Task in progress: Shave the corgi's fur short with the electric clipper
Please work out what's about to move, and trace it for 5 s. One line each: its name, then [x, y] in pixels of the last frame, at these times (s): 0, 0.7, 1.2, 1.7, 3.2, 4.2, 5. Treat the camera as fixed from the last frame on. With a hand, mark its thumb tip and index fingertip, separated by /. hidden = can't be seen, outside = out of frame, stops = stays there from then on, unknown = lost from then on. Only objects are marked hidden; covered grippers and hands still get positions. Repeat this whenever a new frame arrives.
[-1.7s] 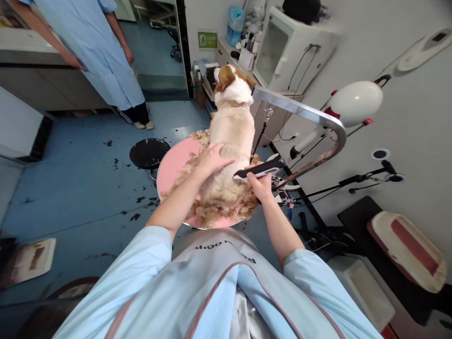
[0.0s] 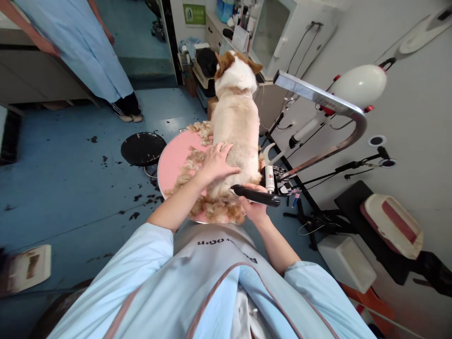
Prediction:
black and white electric clipper: [255, 195] [238, 201] [236, 198] [237, 197] [252, 196] [234, 215] [228, 217]
left hand: [240, 169]/[232, 144] [240, 164]/[232, 145] [243, 164]/[235, 146] [243, 161]/[236, 144] [241, 159]/[235, 141] [242, 160]/[237, 142] [239, 176]/[241, 154]
right hand: [240, 195]/[251, 186] [226, 202]/[236, 195] [221, 195]/[233, 188] [222, 194]/[231, 185] [240, 199]/[250, 193] [225, 210]/[232, 205] [217, 213]/[226, 207]

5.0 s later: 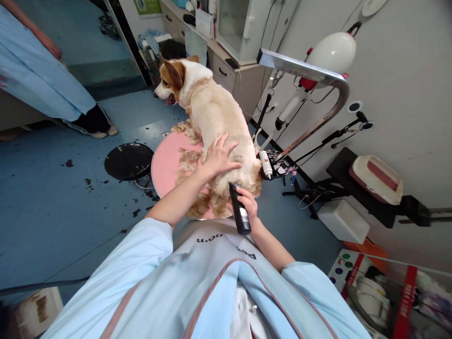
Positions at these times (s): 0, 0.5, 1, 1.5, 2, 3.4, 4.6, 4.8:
black and white electric clipper: [239, 208] [235, 204] [239, 194] [235, 201] [226, 209] [261, 182] [263, 194] [271, 174]
left hand: [239, 167]/[236, 145] [237, 170]/[238, 145] [232, 170]/[238, 148] [229, 171]/[233, 148] [229, 172]/[232, 149] [232, 166]/[226, 148] [240, 185]/[221, 164] [241, 176]/[220, 156]
right hand: [227, 207]/[235, 199] [226, 205]/[233, 197] [225, 194]/[232, 184] [222, 203]/[225, 192] [220, 212]/[220, 202] [250, 186]/[254, 178] [257, 198]/[258, 189] [266, 185]/[268, 175]

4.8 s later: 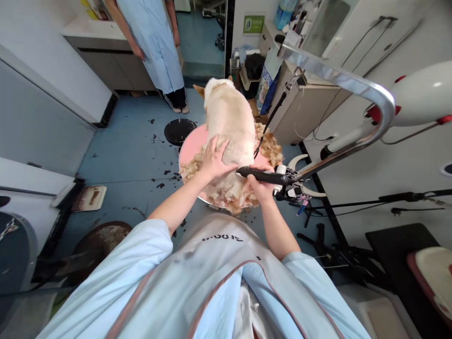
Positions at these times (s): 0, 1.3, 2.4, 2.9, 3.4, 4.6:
black and white electric clipper: [261, 175] [245, 199] [240, 185] [236, 179] [227, 184] [212, 189]
left hand: [238, 168]/[229, 142] [231, 175]/[227, 156] [239, 161]/[233, 149] [238, 158]/[232, 147] [229, 170]/[233, 151] [231, 163]/[233, 148]
right hand: [250, 181]/[260, 177] [239, 199]/[242, 196] [231, 184]/[237, 180] [227, 179]/[233, 175] [219, 186]/[225, 180] [208, 191]/[210, 184]

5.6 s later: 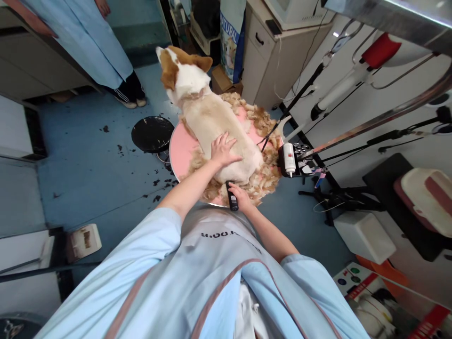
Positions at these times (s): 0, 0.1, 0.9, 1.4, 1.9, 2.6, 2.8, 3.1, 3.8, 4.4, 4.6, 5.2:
black and white electric clipper: [232, 195] [230, 197] [232, 195] [234, 196] [239, 197] [241, 195] [245, 195] [248, 195] [258, 188] [259, 179] [261, 179] [263, 179]
right hand: [232, 198]/[227, 191] [231, 199]/[226, 193] [232, 198]/[227, 191] [235, 199]/[230, 192] [239, 199]/[236, 190] [242, 199]/[237, 191] [243, 198]/[240, 189] [246, 200]/[243, 191] [255, 195]/[252, 185] [255, 183]/[256, 177] [260, 182]/[259, 176] [261, 181]/[259, 177]

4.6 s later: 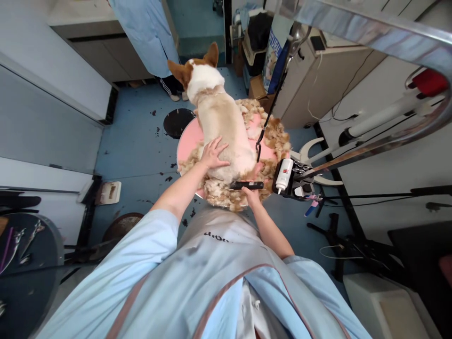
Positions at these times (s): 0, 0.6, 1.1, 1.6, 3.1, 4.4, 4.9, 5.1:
black and white electric clipper: [246, 185] [250, 187] [239, 187] [218, 189] [234, 206] [244, 193] [246, 183] [246, 183]
left hand: [228, 164]/[227, 145] [228, 162]/[226, 143] [230, 161]/[229, 142] [234, 160]/[233, 142] [229, 165]/[228, 149] [228, 181]/[226, 183] [224, 183]/[224, 181] [223, 183]/[224, 181]
right hand: [243, 187]/[247, 182] [246, 187]/[248, 184] [234, 191]/[240, 186] [215, 193]/[216, 183] [228, 211]/[229, 202] [244, 198]/[245, 192] [243, 183]/[239, 180] [243, 184]/[239, 180]

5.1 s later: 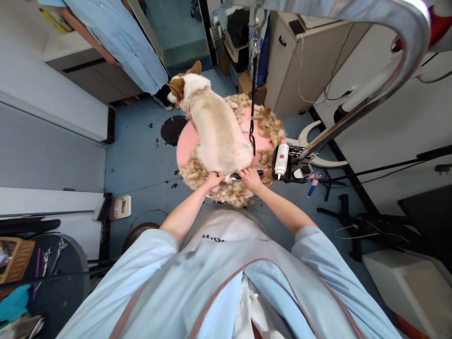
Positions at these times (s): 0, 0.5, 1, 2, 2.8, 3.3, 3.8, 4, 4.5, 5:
black and white electric clipper: [246, 175] [249, 178] [243, 182] [236, 197] [237, 200] [236, 200] [244, 192] [241, 189] stops
right hand: [243, 176]/[238, 173] [248, 181]/[244, 176] [244, 185]/[241, 179] [230, 191]/[232, 190] [232, 191]/[234, 194] [233, 190]/[231, 195] [237, 189]/[238, 185] [237, 194]/[238, 187] [235, 191]/[237, 182] [236, 192]/[237, 182]

